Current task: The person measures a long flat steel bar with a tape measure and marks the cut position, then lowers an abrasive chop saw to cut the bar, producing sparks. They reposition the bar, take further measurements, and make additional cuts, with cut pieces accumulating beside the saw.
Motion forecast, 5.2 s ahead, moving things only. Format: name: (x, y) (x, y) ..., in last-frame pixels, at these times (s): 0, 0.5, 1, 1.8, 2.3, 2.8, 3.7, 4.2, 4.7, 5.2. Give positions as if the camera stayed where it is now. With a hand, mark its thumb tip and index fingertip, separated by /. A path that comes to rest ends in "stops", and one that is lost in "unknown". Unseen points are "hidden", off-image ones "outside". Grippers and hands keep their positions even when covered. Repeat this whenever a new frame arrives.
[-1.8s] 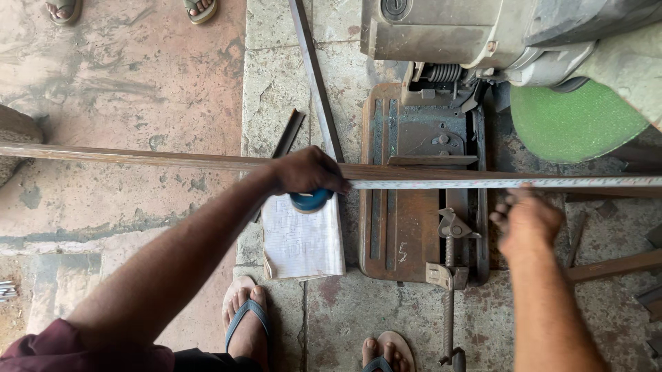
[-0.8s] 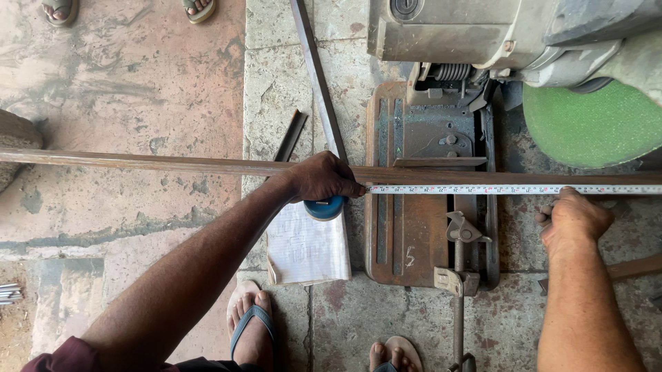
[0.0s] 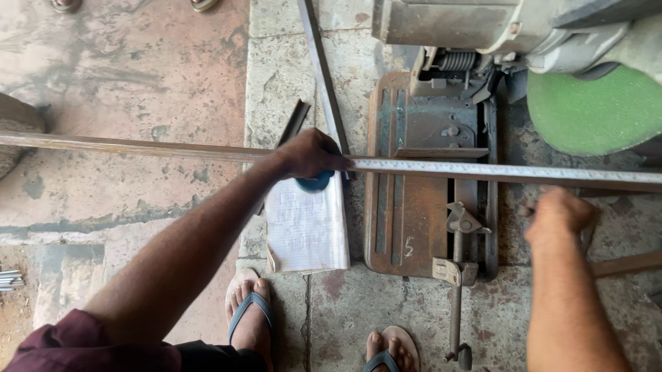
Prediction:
blue tape measure: (313, 179) (276, 170) (273, 173) (258, 177) (255, 190) (272, 220) (305, 221) (313, 223) (318, 217) (279, 196)
small white chalk piece: hidden hidden (340, 198) (334, 200) hidden hidden hidden hidden hidden (369, 186)
left hand: (351, 166)/(343, 166) (307, 156)/(293, 151) (301, 152)/(289, 148) (281, 156)/(277, 152) (295, 179)/(294, 175) (319, 202)/(314, 207) (346, 202)/(340, 205) (350, 203)/(347, 206) (351, 198)/(350, 200) (306, 177)/(301, 167)
right hand: (550, 197)/(550, 190) (359, 177)/(359, 175) (331, 199)/(334, 200) (325, 199)/(331, 199) (369, 183)/(375, 183) (457, 195)/(445, 197) (532, 195)/(520, 203) (537, 197)/(525, 204) (531, 192)/(520, 200) (368, 190)/(367, 183)

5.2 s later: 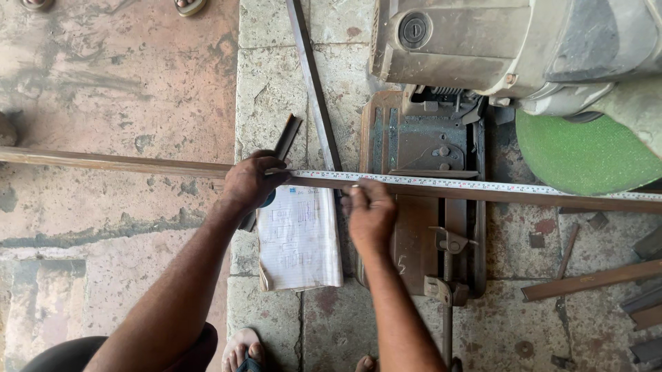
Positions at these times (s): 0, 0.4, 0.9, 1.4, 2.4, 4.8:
blue tape measure: (265, 196) (268, 201) (274, 202) (277, 202) (294, 252) (308, 243)
long rusty steel bar: (331, 181) (331, 181) (331, 181) (331, 181) (327, 179) (321, 163)
small white chalk piece: (355, 187) (315, 191) (320, 185) hidden hidden hidden
left hand: (292, 177)/(287, 167) (289, 183)/(285, 177) (294, 183)/(290, 178) (297, 181)/(291, 176) (325, 247)/(325, 245) (320, 161)/(315, 145)
right hand: (355, 191)/(353, 184) (315, 193)/(319, 191) (316, 187)/(321, 187) (317, 203)/(320, 197) (321, 172)/(319, 171) unknown

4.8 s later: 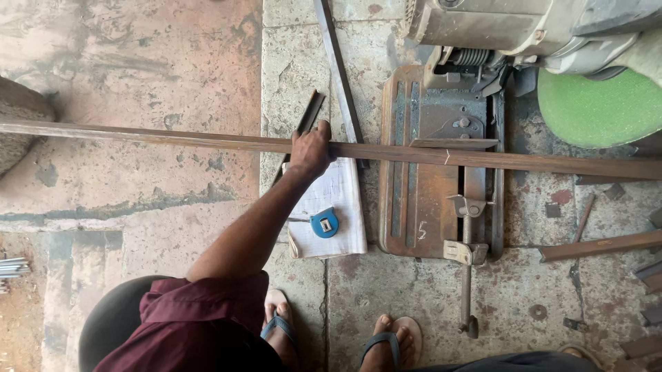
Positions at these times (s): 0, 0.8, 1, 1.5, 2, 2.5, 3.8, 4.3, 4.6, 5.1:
long rusty steel bar: (331, 150) (330, 153) (332, 154) (334, 164) (335, 152) (326, 147) (340, 138) (342, 137) (341, 135) (343, 131)
abrasive chop saw with green disc: (561, 54) (561, 54) (561, 54) (561, 54) (561, 54) (561, 54) (543, 148) (552, 138) (555, 134) (559, 131)
left hand: (329, 148)/(325, 132) (307, 153)/(309, 150) (307, 154)/(309, 154) (352, 167)/(347, 165) (339, 151)/(341, 150) (306, 145)/(306, 144) (310, 138)/(310, 138) (310, 133)/(309, 136) (311, 134)/(311, 134) (316, 129)/(312, 132)

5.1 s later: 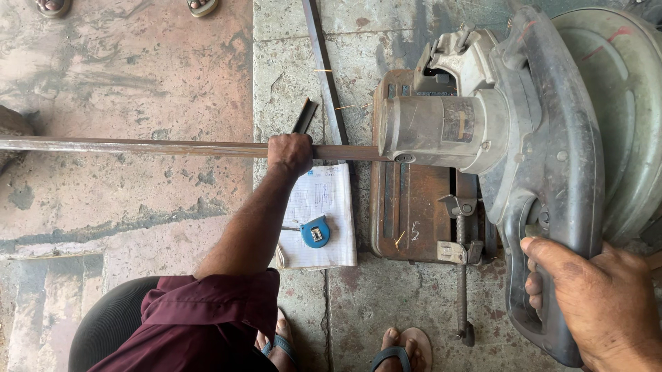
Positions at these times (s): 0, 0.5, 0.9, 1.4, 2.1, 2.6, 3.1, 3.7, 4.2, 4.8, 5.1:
long rusty steel bar: (331, 152) (334, 151) (335, 156) (330, 162) stops
abrasive chop saw with green disc: (538, 143) (528, 142) (523, 155) (521, 164) (522, 169) (520, 172) (518, 168) (521, 165) (521, 165) (517, 167) (512, 166)
left hand: (304, 151)/(300, 154) (302, 151)/(302, 152) (302, 156)/(300, 157) (304, 159)/(305, 162) (301, 162)/(301, 166) (313, 161)/(315, 163) (311, 162)/(311, 164) (310, 160)/(310, 162) stops
right hand: (529, 244)/(529, 254) (520, 244)/(522, 255) (512, 257)/(517, 266) (512, 267)/(520, 277) (513, 279)/(518, 284) (511, 286)/(518, 291) (510, 284)/(517, 291) (512, 283)/(521, 291) (513, 284)/(520, 291) (507, 284)/(514, 292) (502, 282)/(510, 290)

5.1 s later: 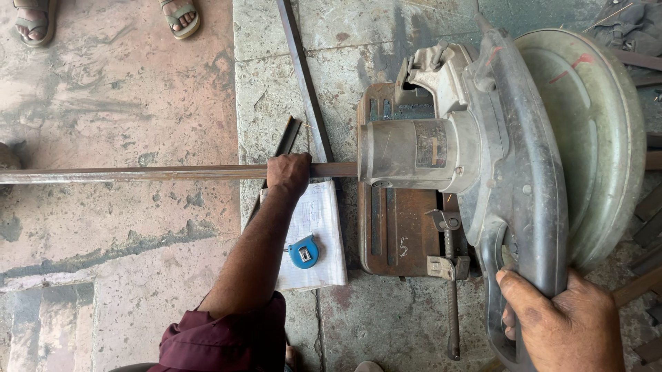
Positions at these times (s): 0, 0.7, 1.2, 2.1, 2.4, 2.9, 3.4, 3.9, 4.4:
abrasive chop saw with green disc: (509, 163) (491, 164) (490, 160) (490, 167) (487, 167) (481, 171) stops
right hand: (506, 280)/(514, 288) (490, 271)/(497, 281) (486, 265)/(493, 275) (483, 278)/(491, 287) (480, 282)/(490, 287) (474, 283)/(484, 285) (471, 284)/(480, 284) stops

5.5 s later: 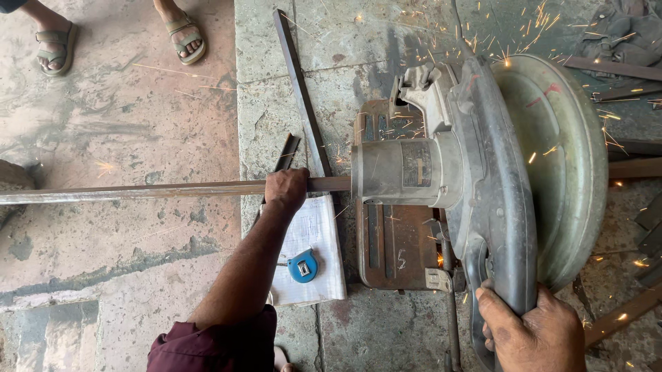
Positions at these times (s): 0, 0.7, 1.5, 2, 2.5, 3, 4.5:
long rusty steel bar: (323, 184) (323, 184) (323, 183) (324, 181) (321, 182) (317, 182) (297, 189)
abrasive chop saw with green disc: (486, 181) (483, 181) (480, 182) (492, 177) (534, 63) stops
left hand: (300, 180)/(304, 183) (300, 180)/(304, 182) (299, 181)/(301, 184) (302, 180)/(302, 181) (303, 181)/(304, 182) (304, 180)/(305, 181) (255, 191)/(253, 194)
right hand: (482, 294)/(493, 298) (478, 293)/(491, 301) (475, 291)/(484, 299) (490, 285)/(500, 291) (586, 181)/(618, 184) (553, 188)/(585, 156) (623, 250)/(657, 240)

